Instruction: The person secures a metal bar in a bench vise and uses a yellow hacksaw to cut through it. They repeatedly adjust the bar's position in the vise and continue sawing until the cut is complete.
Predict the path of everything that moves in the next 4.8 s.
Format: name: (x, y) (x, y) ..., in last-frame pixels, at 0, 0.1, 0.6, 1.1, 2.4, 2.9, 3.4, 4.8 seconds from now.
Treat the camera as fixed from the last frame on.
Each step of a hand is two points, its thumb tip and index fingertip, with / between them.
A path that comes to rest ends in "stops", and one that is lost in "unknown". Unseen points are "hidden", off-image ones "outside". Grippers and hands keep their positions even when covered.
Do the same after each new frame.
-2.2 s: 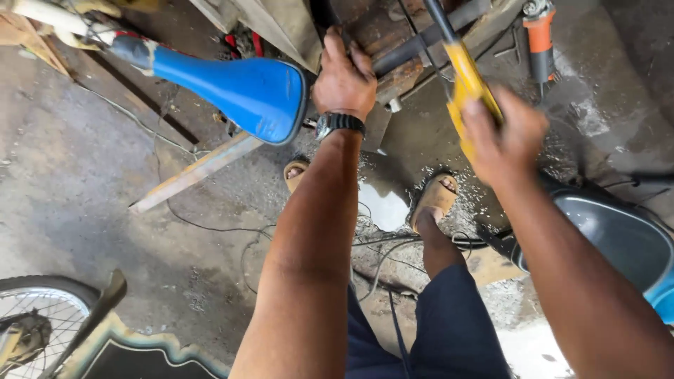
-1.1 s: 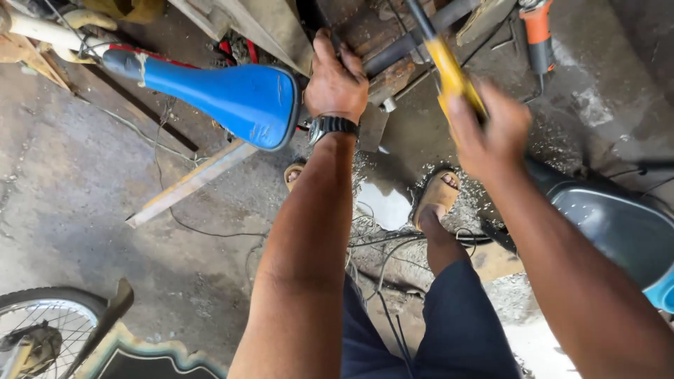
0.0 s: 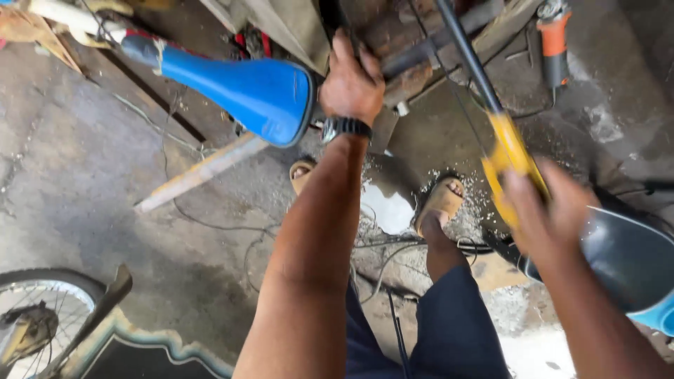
yellow hacksaw: (484, 95) (500, 111) (490, 99) (487, 101) (431, 15) (446, 40) (451, 50) (476, 84)
right hand: (515, 163)/(510, 171) (539, 207)/(536, 197) (527, 197)/(517, 183) (520, 189)/(511, 179) (458, 85)/(454, 95) (480, 117)/(474, 121) (482, 128)/(476, 138) (519, 176)/(505, 178)

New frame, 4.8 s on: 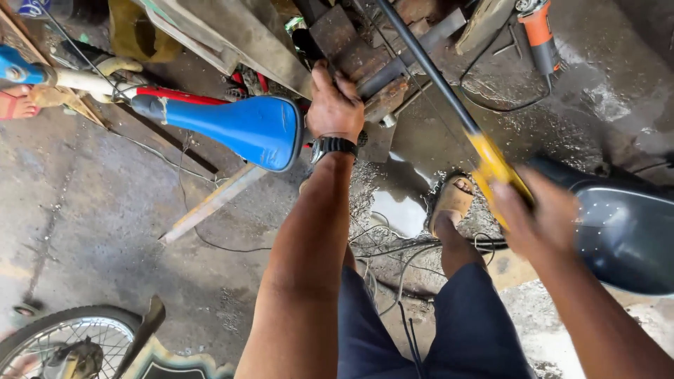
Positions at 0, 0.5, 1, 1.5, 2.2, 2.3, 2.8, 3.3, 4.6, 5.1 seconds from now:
yellow hacksaw: (451, 100) (450, 92) (442, 92) (450, 88) (625, 219) (619, 230) (563, 243) (550, 252) (405, 127) (406, 128)
short flat metal piece: (442, 32) (442, 32) (442, 32) (442, 32) (445, 28) (446, 27) (448, 25) (445, 23) (261, 199) (245, 177)
left hand: (340, 76)/(327, 64) (342, 74)/(326, 62) (339, 77)/(324, 63) (339, 77)/(323, 65) (446, 44)/(426, 28) (436, 49)/(415, 32) (449, 37)/(429, 36) (445, 40)/(431, 25) (269, 202)/(272, 194) (250, 175)/(244, 167)
right hand: (502, 180)/(493, 182) (485, 162)/(479, 158) (471, 166)/(468, 164) (489, 177)/(482, 165) (624, 339)/(602, 329) (613, 340)/(586, 348) (565, 334)/(562, 318) (534, 321)/(531, 313) (374, 176)/(374, 179) (376, 181)/(379, 177)

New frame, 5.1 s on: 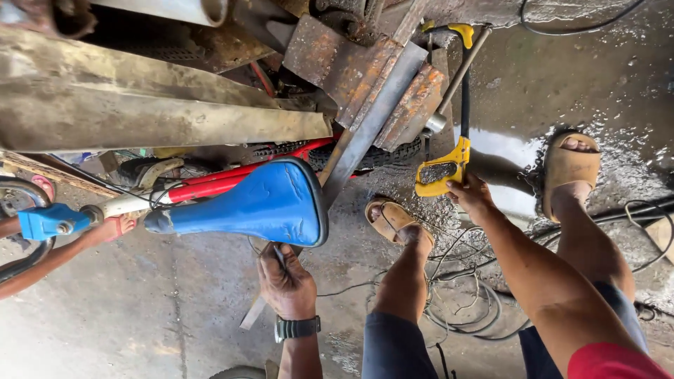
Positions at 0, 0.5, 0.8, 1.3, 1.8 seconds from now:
steel vise handle: (462, 73) (462, 73) (462, 73) (437, 115) (410, 164)
left hand: (286, 250)/(278, 242) (297, 244)/(287, 241) (297, 240)/(288, 247) (299, 239)/(287, 239) (300, 238)/(288, 233)
right hand: (448, 184)/(450, 177) (452, 183)/(454, 164) (448, 134)/(438, 130) (406, 160)/(390, 176) (383, 203)/(373, 213)

